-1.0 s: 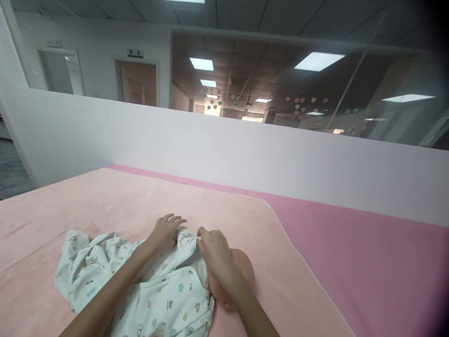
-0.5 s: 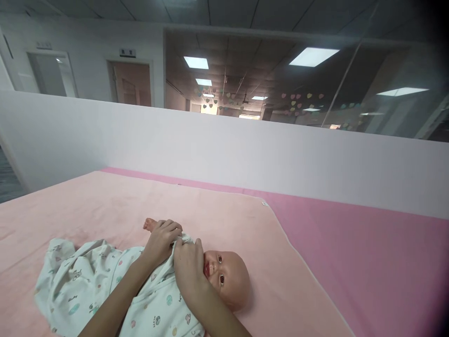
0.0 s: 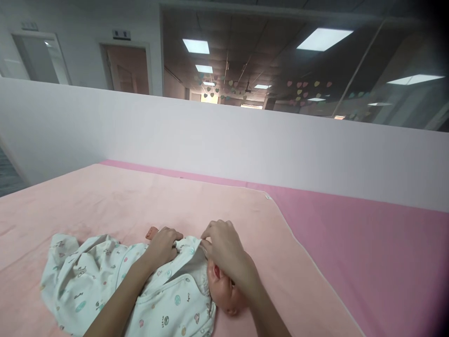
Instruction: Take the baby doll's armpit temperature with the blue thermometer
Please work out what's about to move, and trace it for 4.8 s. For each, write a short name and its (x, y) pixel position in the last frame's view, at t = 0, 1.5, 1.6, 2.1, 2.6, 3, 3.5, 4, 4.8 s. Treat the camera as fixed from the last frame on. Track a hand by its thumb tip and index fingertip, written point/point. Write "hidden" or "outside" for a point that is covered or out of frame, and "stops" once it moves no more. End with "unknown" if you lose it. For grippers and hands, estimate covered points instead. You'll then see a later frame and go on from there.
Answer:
left hand: (171, 246)/(175, 250) (169, 246)/(178, 246) (169, 246)/(178, 247) (170, 245)/(177, 247) (171, 242)/(184, 229) (182, 287)/(194, 268) (191, 259)/(189, 257) (182, 235)/(182, 240) (190, 288)/(195, 284)
right hand: (205, 237)/(201, 245) (221, 241)/(212, 239) (221, 244)/(211, 243) (221, 246)/(212, 247) (213, 247)/(210, 249) (209, 258)/(213, 266) (191, 276)/(191, 277) (188, 246)/(188, 252) (239, 215)/(228, 216)

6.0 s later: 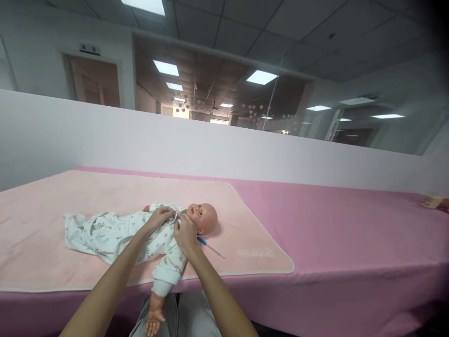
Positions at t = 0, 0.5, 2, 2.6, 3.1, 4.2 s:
white patterned baby onesie: (133, 236) (137, 234) (141, 222) stops
left hand: (177, 212)/(174, 216) (177, 213)/(178, 212) (176, 212)/(177, 217) (176, 211)/(179, 214) (173, 214)/(175, 213) (167, 223)/(170, 219)

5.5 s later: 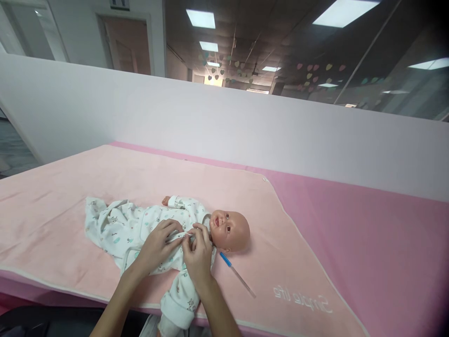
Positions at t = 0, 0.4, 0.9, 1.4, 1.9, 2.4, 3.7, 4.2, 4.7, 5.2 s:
cotton swab: (181, 233) (180, 235) (175, 239) (173, 238) (171, 237) (154, 232) (163, 239) (163, 239) (163, 238) (160, 242)
left hand: (183, 235)/(184, 235) (182, 237)/(180, 237) (182, 241)/(182, 239) (176, 229)/(178, 231) (179, 236)/(178, 236) (156, 236)/(154, 231) (163, 241)/(161, 240) (163, 241)/(159, 244) (163, 241)/(159, 243) (160, 245)/(157, 246)
right hand: (189, 235)/(187, 236) (188, 233)/(186, 235) (188, 232)/(187, 236) (196, 230)/(192, 228) (195, 233)/(192, 227) (178, 232)/(169, 223) (167, 238)/(160, 240) stops

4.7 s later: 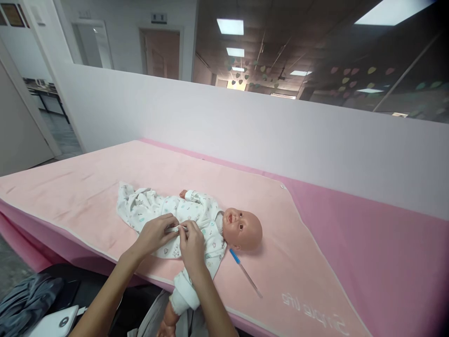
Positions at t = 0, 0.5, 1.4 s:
cotton swab: (180, 226) (176, 229) (168, 219)
left hand: (179, 228)/(175, 230) (177, 231)/(174, 232) (169, 219)/(170, 215)
right hand: (183, 226)/(178, 228) (182, 227)/(177, 229) (199, 323)/(187, 306)

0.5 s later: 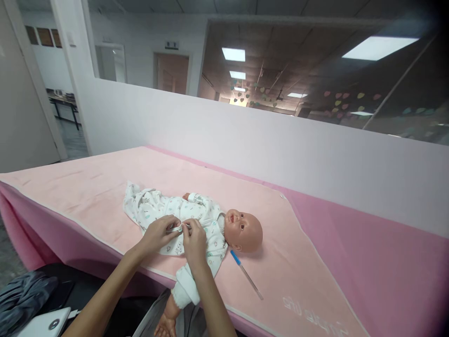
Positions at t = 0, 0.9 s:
cotton swab: (179, 226) (172, 216)
left hand: (179, 228)/(176, 229) (173, 215)/(173, 213)
right hand: (185, 224)/(180, 226) (201, 311)/(190, 294)

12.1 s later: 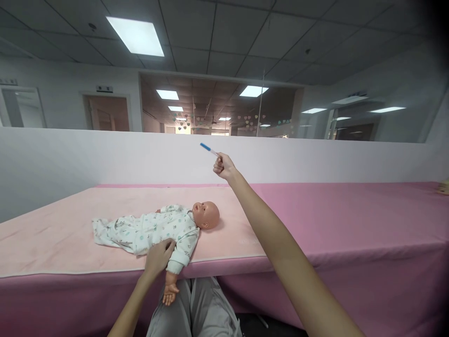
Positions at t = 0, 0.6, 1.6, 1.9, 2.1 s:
blue-tipped thermometer: (213, 153) (226, 134) (214, 224) (219, 237) (214, 234)
left hand: (175, 241)/(176, 246) (175, 241)/(176, 246) (184, 212)/(184, 213) stops
right hand: (216, 153)/(221, 159) (217, 141)/(225, 150) (221, 214)/(226, 229) (226, 231)/(227, 242) (220, 228)/(222, 240)

